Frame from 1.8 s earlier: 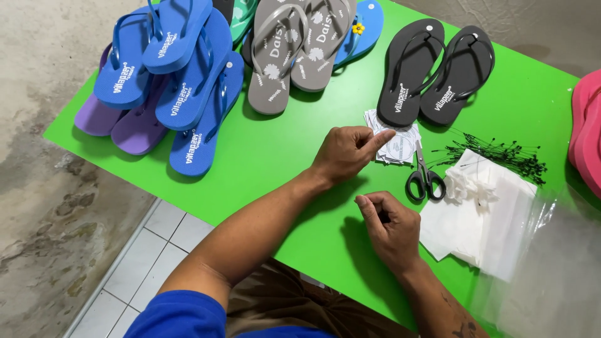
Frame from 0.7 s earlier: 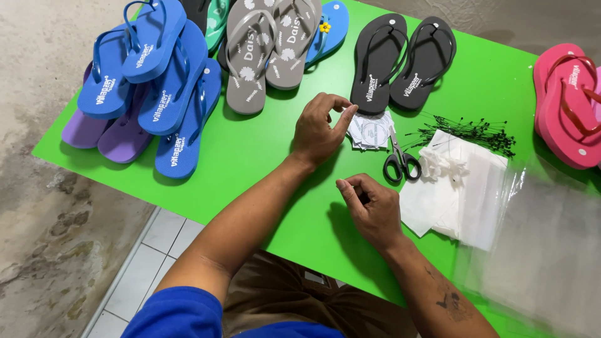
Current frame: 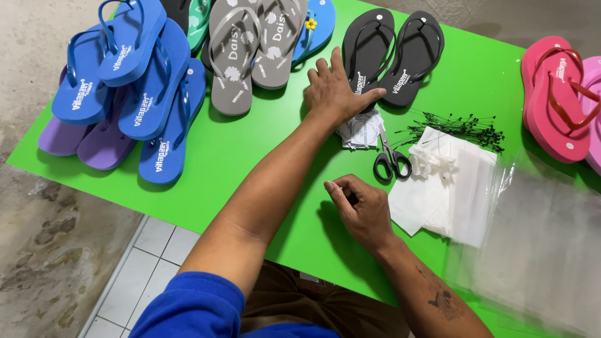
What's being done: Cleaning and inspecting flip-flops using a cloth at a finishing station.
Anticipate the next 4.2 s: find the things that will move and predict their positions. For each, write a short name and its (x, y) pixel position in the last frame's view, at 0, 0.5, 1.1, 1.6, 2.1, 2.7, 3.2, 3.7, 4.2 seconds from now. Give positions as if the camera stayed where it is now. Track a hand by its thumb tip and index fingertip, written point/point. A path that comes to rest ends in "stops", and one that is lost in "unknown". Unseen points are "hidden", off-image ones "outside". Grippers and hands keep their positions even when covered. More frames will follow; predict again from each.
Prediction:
black flip-flop: (366, 56) (366, 54) (368, 46) (304, 39) (210, 29) stops
black flip-flop: (412, 59) (412, 59) (412, 59) (412, 59) (412, 59) (417, 50) (294, 22) (281, 47) (281, 47)
left hand: (385, 90)/(335, 50) (383, 88)/(346, 37) (369, 60)/(340, 33) unknown
right hand: (328, 187)/(332, 194) (329, 186)/(332, 194) (329, 184)/(331, 192) (327, 182)/(329, 189) (325, 186)/(328, 193) (337, 192)/(348, 202) (325, 188)/(328, 194) stops

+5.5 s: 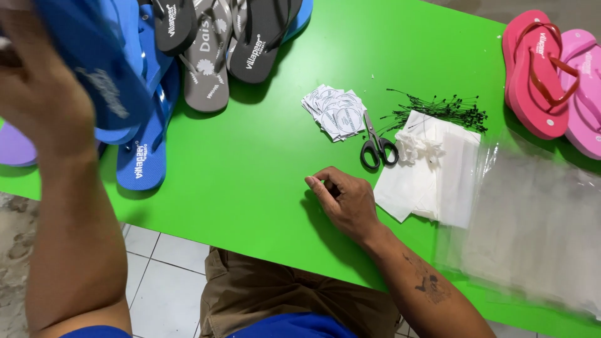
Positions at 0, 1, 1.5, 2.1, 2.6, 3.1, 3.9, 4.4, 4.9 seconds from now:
blue flip-flop: (92, 54) (334, 123) (326, 121) (318, 121) (320, 118) (320, 116) (313, 112) stops
crumpled white cloth: (419, 149) (419, 149) (413, 143) (407, 149) (405, 156) (406, 153) (352, 151) (348, 172) (331, 183)
left hand: (15, 6)/(47, 74) (318, 83)/(352, 96) (319, 91)/(336, 111) (304, 82)/(335, 100) (290, 76)/(340, 90) (294, 78)/(342, 92) (285, 70)/(336, 85) stops
right hand: (311, 183)/(314, 186) (335, 156)/(324, 156) (421, 153)/(427, 123) (430, 148)/(418, 146) (420, 151)/(411, 143) (405, 155)/(409, 145) (346, 165)/(354, 159) (361, 170)/(367, 177) (342, 179)/(333, 176)

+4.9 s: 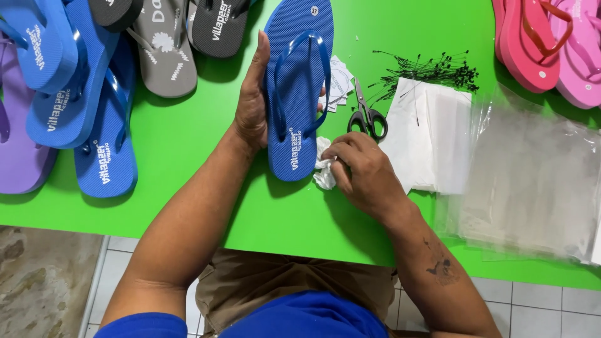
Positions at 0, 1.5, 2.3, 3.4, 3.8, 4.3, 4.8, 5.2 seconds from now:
blue flip-flop: (298, 86) (353, 156) (338, 130) (326, 100) (328, 104) (354, 139) (330, 111) (324, 106)
crumpled white cloth: (325, 164) (407, 125) (374, 150) (382, 135) (357, 143) (387, 112) (362, 140) (372, 132)
left hand: (260, 38)/(320, 50) (367, 133)/(366, 112) (352, 100)/(356, 105) (326, 87)/(328, 85) (333, 98)/(315, 52) (370, 124)/(368, 83) (336, 93)/(329, 56) (332, 86)/(315, 49)
right hand: (336, 159)/(326, 157) (407, 115)/(399, 110) (375, 125)/(356, 146) (389, 136)/(368, 121) (343, 141)/(347, 128) (384, 110)/(393, 107) (346, 135)/(354, 130) (362, 132)/(361, 125)

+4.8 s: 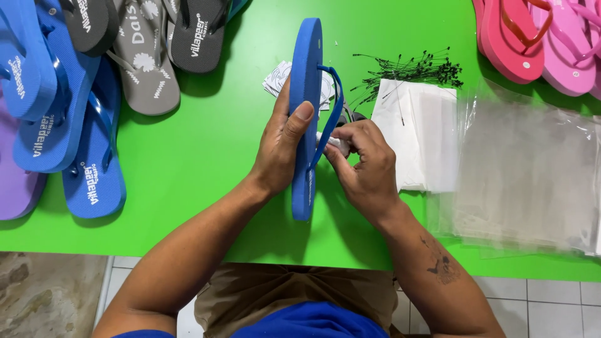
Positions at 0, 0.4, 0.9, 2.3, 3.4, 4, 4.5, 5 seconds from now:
blue flip-flop: (307, 117) (301, 113) (337, 134) (318, 122) (341, 160) stops
crumpled white cloth: (335, 145) (341, 137) (366, 131) (359, 130) (391, 111) (383, 109) (407, 100) (369, 118)
left hand: (309, 99)/(303, 64) (303, 93)/(288, 58) (353, 147)/(325, 84) (301, 93)/(335, 116) (355, 192)/(360, 151) stops
right hand: (326, 140)/(333, 135) (340, 137)/(339, 130) (371, 125)/(359, 119) (366, 128)/(355, 119) (386, 113)/(401, 99) (378, 105)/(394, 102) (405, 96)/(418, 95) (365, 117)/(379, 112)

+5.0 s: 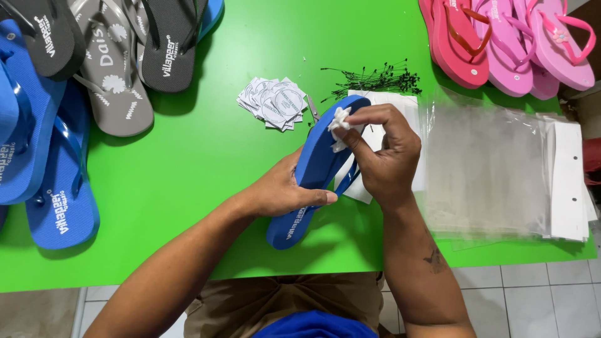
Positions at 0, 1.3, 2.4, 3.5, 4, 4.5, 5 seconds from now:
blue flip-flop: (317, 169) (319, 170) (324, 176) (303, 132) (300, 128) (318, 138) (309, 126)
crumpled white cloth: (342, 127) (368, 110) (341, 133) (312, 141) (305, 147) (337, 121) (352, 124)
left hand: (334, 198)/(335, 161) (334, 200)/(336, 158) (331, 214)/(345, 165) (306, 156)/(309, 130) (286, 120)/(300, 100) (322, 142)/(333, 131) (333, 169)/(307, 112)
right hand: (338, 126)/(350, 121) (364, 105)/(377, 105) (342, 134)/(354, 129) (310, 151)/(310, 138) (307, 157)/(303, 139) (339, 131)/(342, 118) (348, 133)/(356, 120)

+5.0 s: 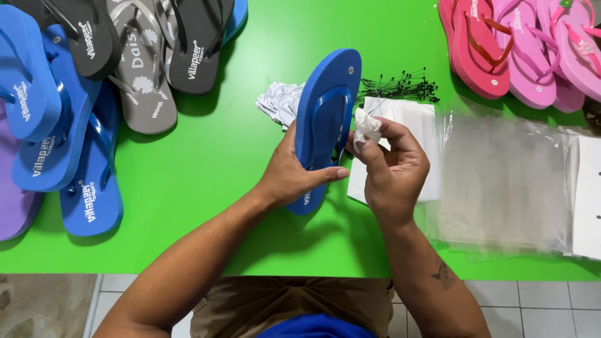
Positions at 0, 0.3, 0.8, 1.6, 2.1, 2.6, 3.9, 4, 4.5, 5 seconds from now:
blue flip-flop: (324, 130) (328, 131) (313, 127) (317, 145) (322, 152) (327, 162) (325, 156) (326, 154) (285, 103) (266, 92)
crumpled white cloth: (366, 129) (347, 142) (338, 133) (348, 128) (383, 111) (398, 108) (388, 111) (393, 109) (324, 145) (300, 168)
left hand: (346, 171)/(323, 115) (337, 161)/(329, 135) (290, 116)/(327, 120) (303, 115)/(330, 148) (308, 129)/(340, 147) (317, 147)/(340, 154) (318, 136)/(343, 154) (315, 135)/(341, 154) (254, 94)/(297, 85) (238, 96)/(280, 86)
right hand: (362, 137)/(370, 125) (338, 152)/(349, 134) (338, 142)/(342, 124) (342, 129)/(350, 120) (378, 114)/(390, 108) (392, 109)/(402, 105) (379, 111)/(391, 106) (386, 108)/(396, 103) (321, 151)/(329, 138) (301, 173)/(298, 162)

